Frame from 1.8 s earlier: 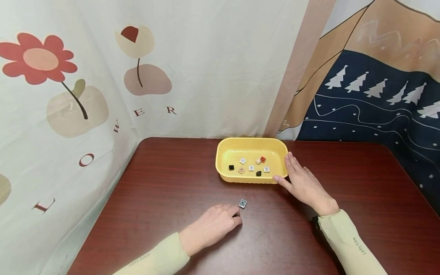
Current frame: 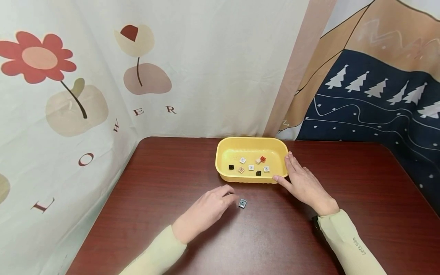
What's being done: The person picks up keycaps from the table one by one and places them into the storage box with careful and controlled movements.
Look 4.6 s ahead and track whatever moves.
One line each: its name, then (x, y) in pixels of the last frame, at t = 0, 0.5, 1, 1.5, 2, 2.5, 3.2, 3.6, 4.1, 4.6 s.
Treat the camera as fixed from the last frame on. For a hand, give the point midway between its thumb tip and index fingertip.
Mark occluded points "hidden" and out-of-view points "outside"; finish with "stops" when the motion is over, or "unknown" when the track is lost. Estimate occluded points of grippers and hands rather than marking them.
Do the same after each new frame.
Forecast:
black keycap: hidden hidden (233, 167) (238, 160) (239, 158) hidden hidden hidden (235, 161) (235, 161)
left hand: (229, 201) (229, 184) (230, 169) (233, 162) (234, 159) (228, 162) (235, 161) (241, 165) (248, 177) (251, 191)

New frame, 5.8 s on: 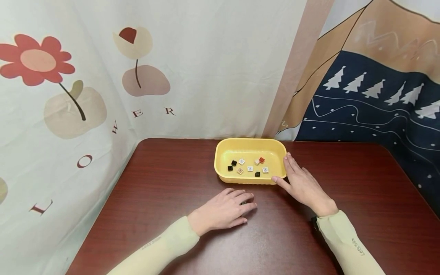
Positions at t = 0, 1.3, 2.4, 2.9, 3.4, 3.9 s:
gray-blue keycap: (243, 203) hidden hidden hidden hidden (244, 160)
left hand: (246, 214) (235, 212) (237, 202) (238, 190) (239, 177) (243, 168)

